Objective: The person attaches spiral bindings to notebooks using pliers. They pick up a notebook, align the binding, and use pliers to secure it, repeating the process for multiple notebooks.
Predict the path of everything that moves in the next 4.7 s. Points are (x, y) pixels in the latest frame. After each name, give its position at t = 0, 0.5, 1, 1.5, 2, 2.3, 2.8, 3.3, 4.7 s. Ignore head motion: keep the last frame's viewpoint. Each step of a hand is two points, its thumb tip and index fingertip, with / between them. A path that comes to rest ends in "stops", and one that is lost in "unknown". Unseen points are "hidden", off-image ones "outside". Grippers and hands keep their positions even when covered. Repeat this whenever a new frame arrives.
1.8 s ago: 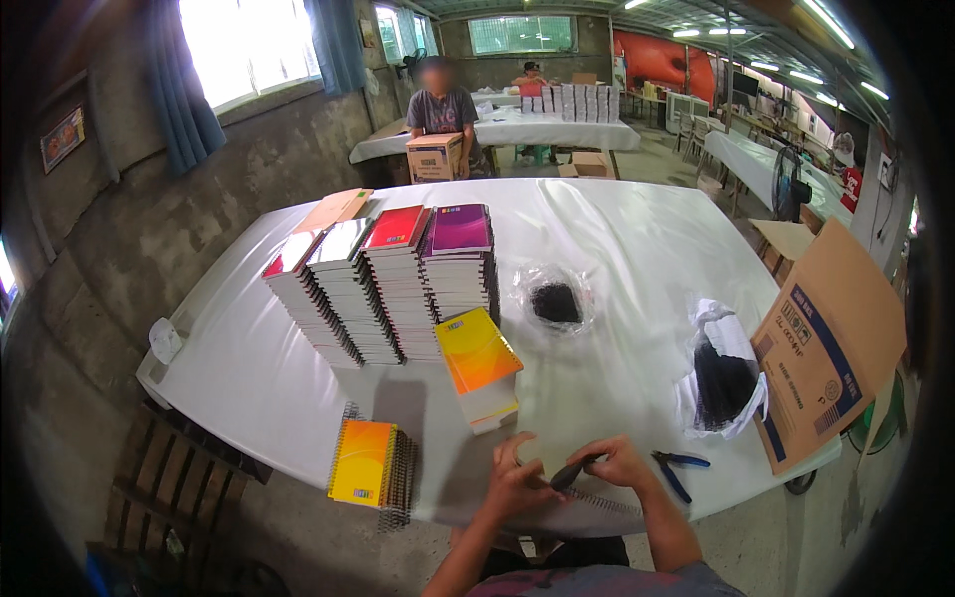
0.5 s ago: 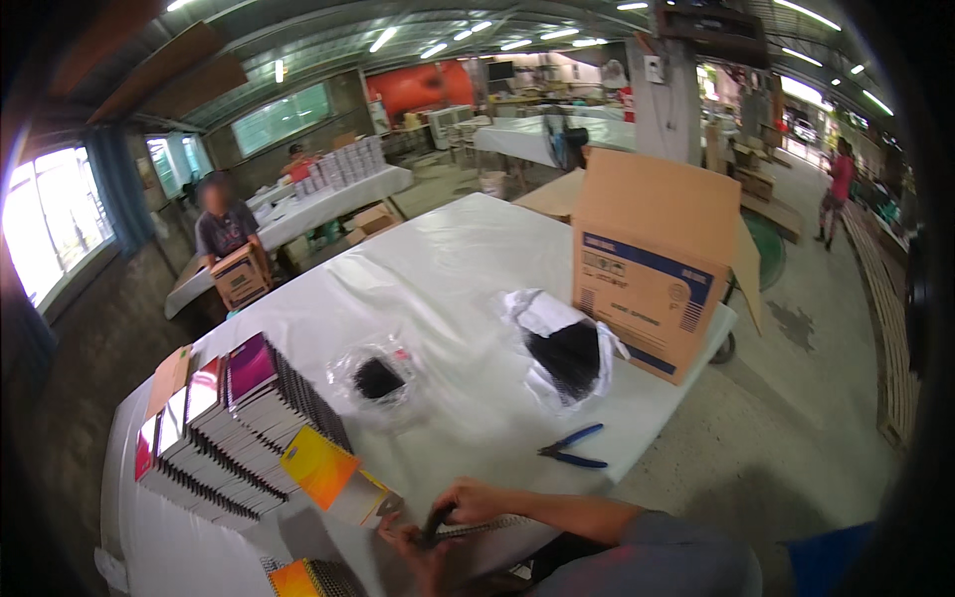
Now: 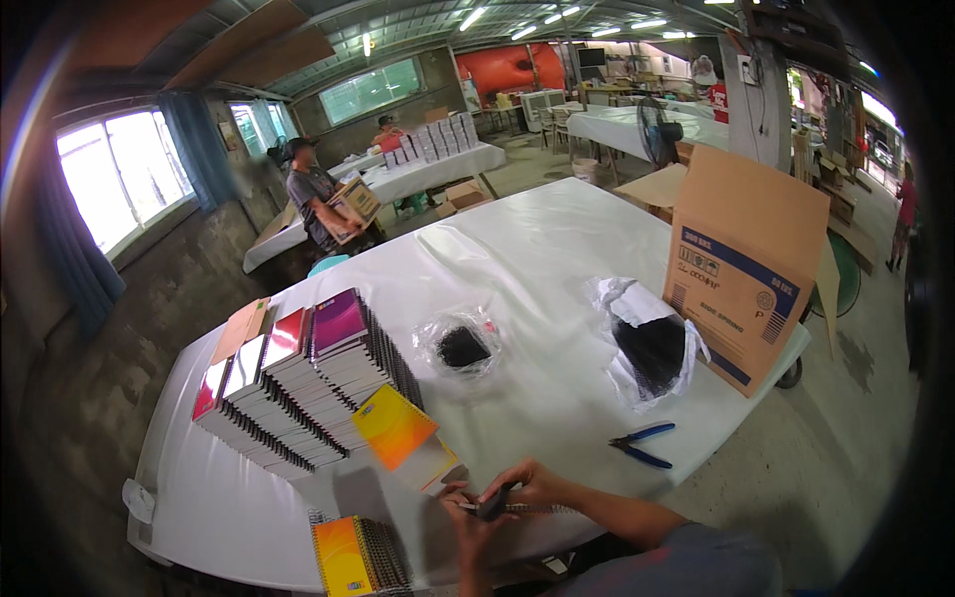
black rubber pad: (495, 500) (480, 496) (528, 424) stops
blue-handled pliers: (637, 445) (637, 445) (637, 445) (640, 439) (532, 485) (496, 499) (506, 511) (580, 471) (608, 449)
yellow-orange notebook: (492, 512) (501, 510) (509, 506) (497, 486) (475, 485) (474, 487) (473, 477) (478, 497) (340, 533)
black spiral coil: (525, 509) (519, 504) (521, 497) (503, 474) (485, 472) (481, 474) (484, 467) (476, 479) (361, 515)
left hand: (518, 512)/(465, 493) (521, 509)/(476, 488) (482, 498)/(477, 496) (478, 499)/(463, 492) (477, 491)/(461, 483) (476, 495)/(462, 487) (480, 502)/(470, 501) (438, 514)/(430, 502) (322, 587)/(315, 570)
right hand: (500, 502)/(484, 498) (491, 493)/(477, 487) (554, 436)/(541, 411) (637, 456)/(640, 424) (547, 495)/(536, 470) (510, 512)/(495, 485) (515, 518)/(501, 508) (583, 484)/(574, 459) (344, 530)/(338, 476)

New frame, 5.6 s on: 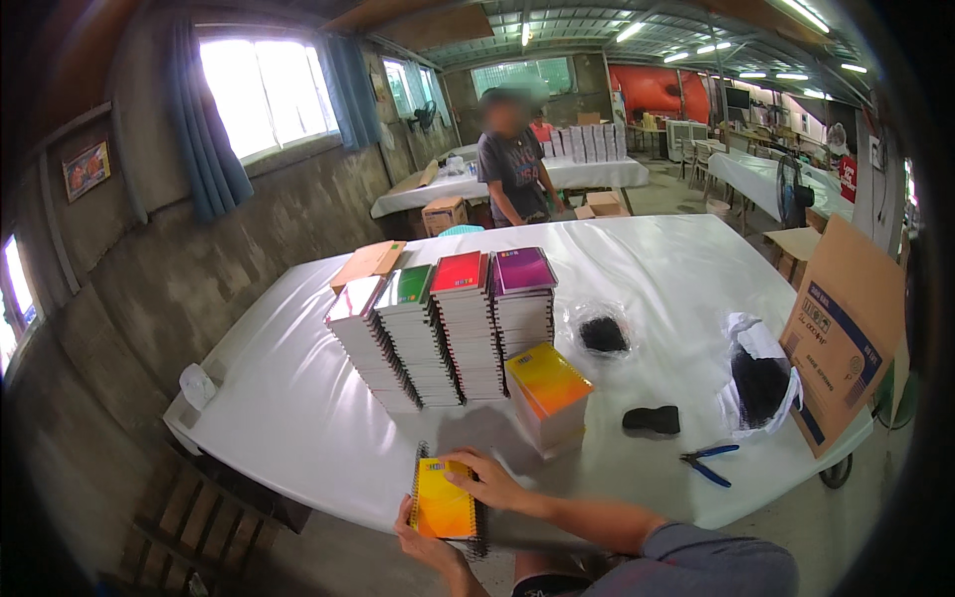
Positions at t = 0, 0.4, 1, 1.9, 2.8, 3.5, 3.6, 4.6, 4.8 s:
yellow-orange notebook: (548, 378) (548, 378) (545, 377) (597, 477) (597, 492) (599, 491) (598, 493) (594, 488) (593, 487)
left hand: (397, 519)/(410, 503) (403, 518)/(411, 500) (376, 527)/(370, 512) (634, 487)/(615, 466) (640, 488)/(612, 485) (633, 494)/(616, 488) (633, 494)/(616, 488) (618, 487)/(610, 479) (618, 484)/(609, 477)
right hand: (448, 473)/(444, 455) (457, 462)/(448, 459) (558, 383)/(572, 353) (639, 487)/(630, 466) (743, 383)/(746, 371) (638, 489)/(629, 481) (638, 489)/(630, 481) (635, 486)/(640, 478) (642, 480)/(644, 474)

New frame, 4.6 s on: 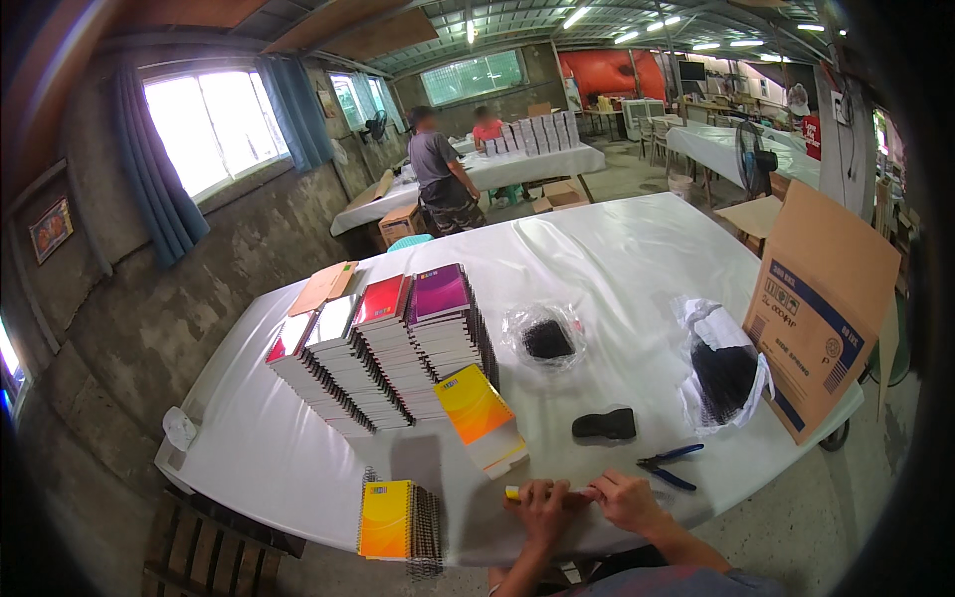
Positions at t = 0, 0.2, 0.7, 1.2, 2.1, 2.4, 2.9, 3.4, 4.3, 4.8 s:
black rubber pad: (604, 425) (604, 425) (604, 425) (601, 426) (601, 474) (614, 469) (598, 466) (619, 479) (619, 499) (611, 507)
black spiral coil: (601, 493) (604, 489) (596, 493) (626, 502) (628, 490) (622, 491) (617, 487) (609, 480) (605, 484) (598, 485)
right hand: (588, 497)/(594, 488) (593, 492)/(595, 485) (582, 493)/(594, 488) (616, 444)/(605, 419) (602, 480)/(595, 476) (604, 476)/(595, 473) (597, 487)/(594, 472) (604, 480)/(609, 471) (618, 474)/(624, 475) (613, 486)/(621, 483)

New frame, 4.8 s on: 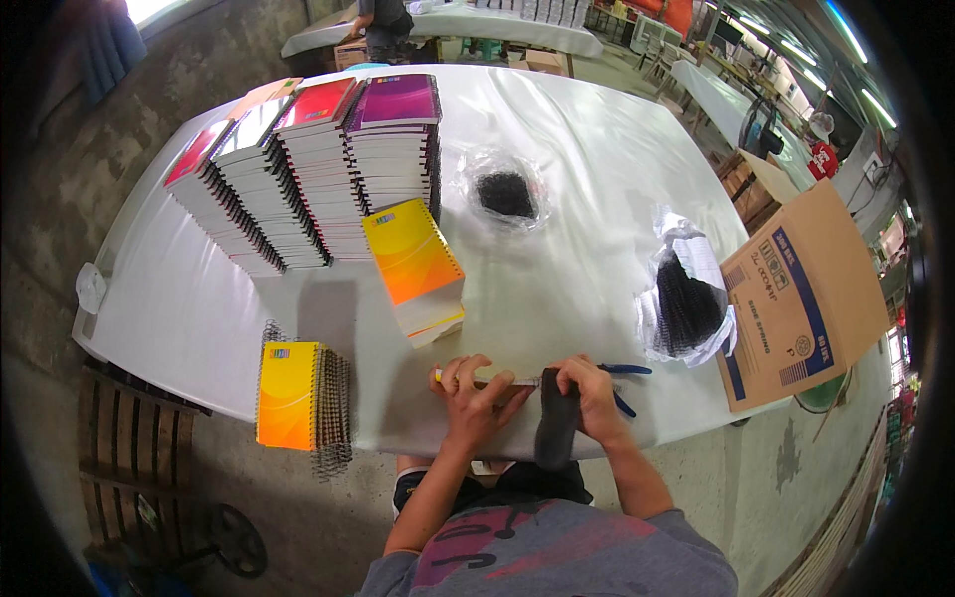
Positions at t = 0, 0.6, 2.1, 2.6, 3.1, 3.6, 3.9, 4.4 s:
black rubber pad: (557, 418) (559, 379) (519, 372) (515, 375) (532, 367) (494, 371) (493, 368) (485, 371)
black spiral coil: (539, 384) (569, 415) (517, 391) (542, 403) (531, 396) (525, 398) stops
left hand: (522, 394)/(509, 381) (528, 403)/(503, 390) (512, 396)/(485, 374) (511, 394)/(482, 373) (516, 397)/(471, 364) (517, 401)/(462, 364) stops
right hand: (555, 389)/(567, 389) (547, 394)/(544, 382) (524, 381)/(519, 369) (520, 382)/(512, 370) (516, 386)/(507, 370) (509, 374)/(500, 363) (503, 375)/(494, 364) (493, 382)/(484, 372)

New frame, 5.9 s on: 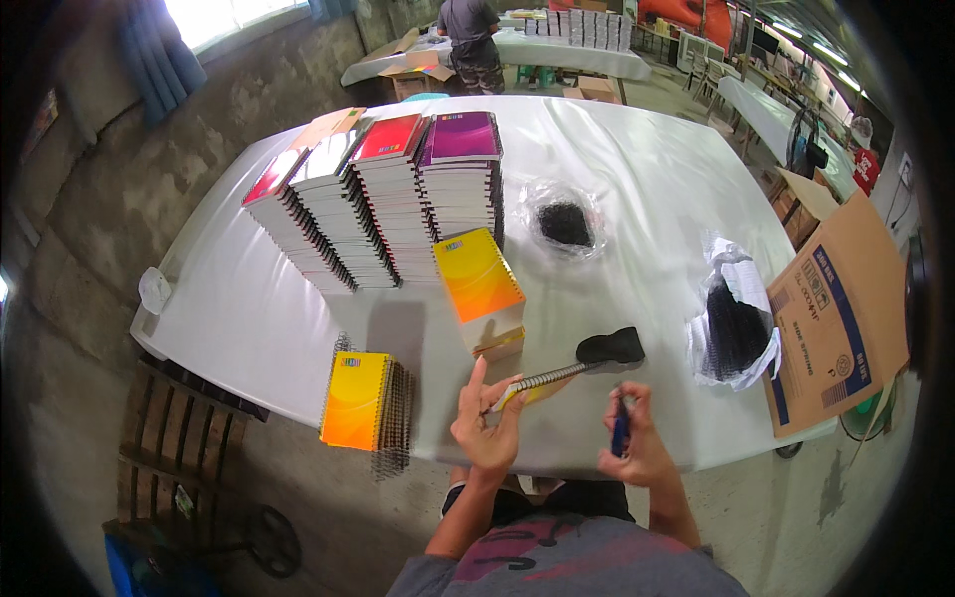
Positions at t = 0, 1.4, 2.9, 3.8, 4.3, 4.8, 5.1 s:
yellow-orange notebook: (531, 390) (485, 388) (352, 398) stops
yellow-orange notebook: (477, 275) (477, 275) (477, 275) (469, 289) (564, 406) (563, 402) (548, 407)
black spiral coil: (546, 378) (491, 366) (328, 382) stops
left hand: (524, 392)/(482, 360) (428, 415)/(405, 407) (315, 439)/(306, 421) (468, 452)/(434, 435) (587, 428)/(566, 392) (600, 413)/(576, 400) (589, 412)/(567, 404)
right hand: (598, 453)/(611, 389) (599, 439)/(611, 400) (380, 346)/(371, 315) (505, 319)/(522, 307) (595, 430)/(592, 392) (708, 322)/(720, 302) (711, 340)/(725, 320)

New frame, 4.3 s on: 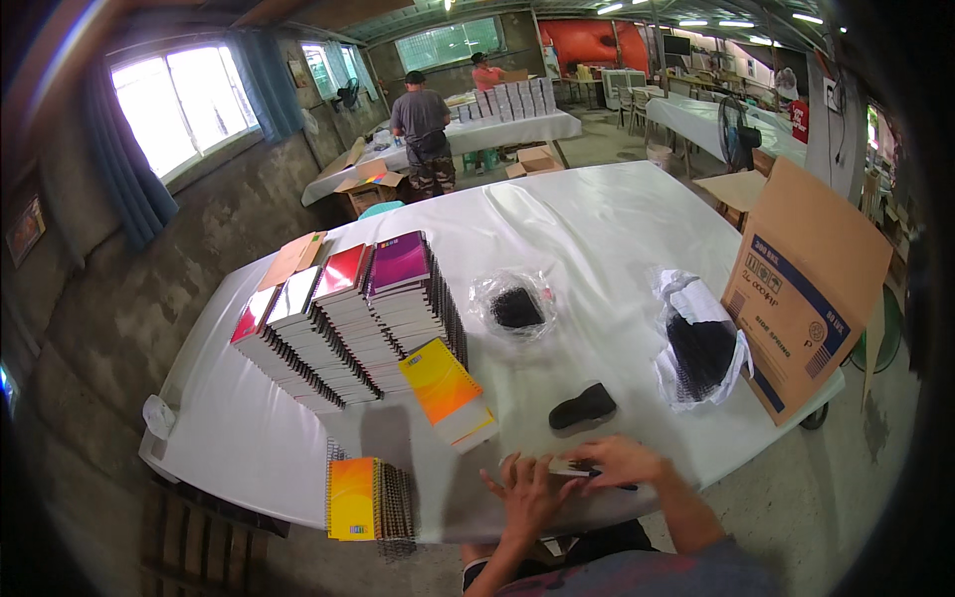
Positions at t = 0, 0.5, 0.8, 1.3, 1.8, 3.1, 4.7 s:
yellow-orange notebook: (549, 470) (548, 467) (533, 475) (524, 476) (524, 476) (523, 478) hidden
bunch of black spiral coils: hidden (688, 359) (688, 359) (696, 362) (690, 352) (667, 375) (667, 375)
left hand: (579, 484)/(548, 458) (588, 467)/(559, 463) (575, 469)/(549, 468) (565, 474)/(540, 472) (566, 474)/(539, 471) (563, 476)/(539, 469) (543, 470)/(527, 462)
right hand: (584, 484)/(573, 452) (680, 350)/(687, 327) (687, 365)/(695, 342) (702, 334)/(701, 329) (685, 364)/(687, 342) (666, 341)/(663, 311) (543, 466)/(548, 457)

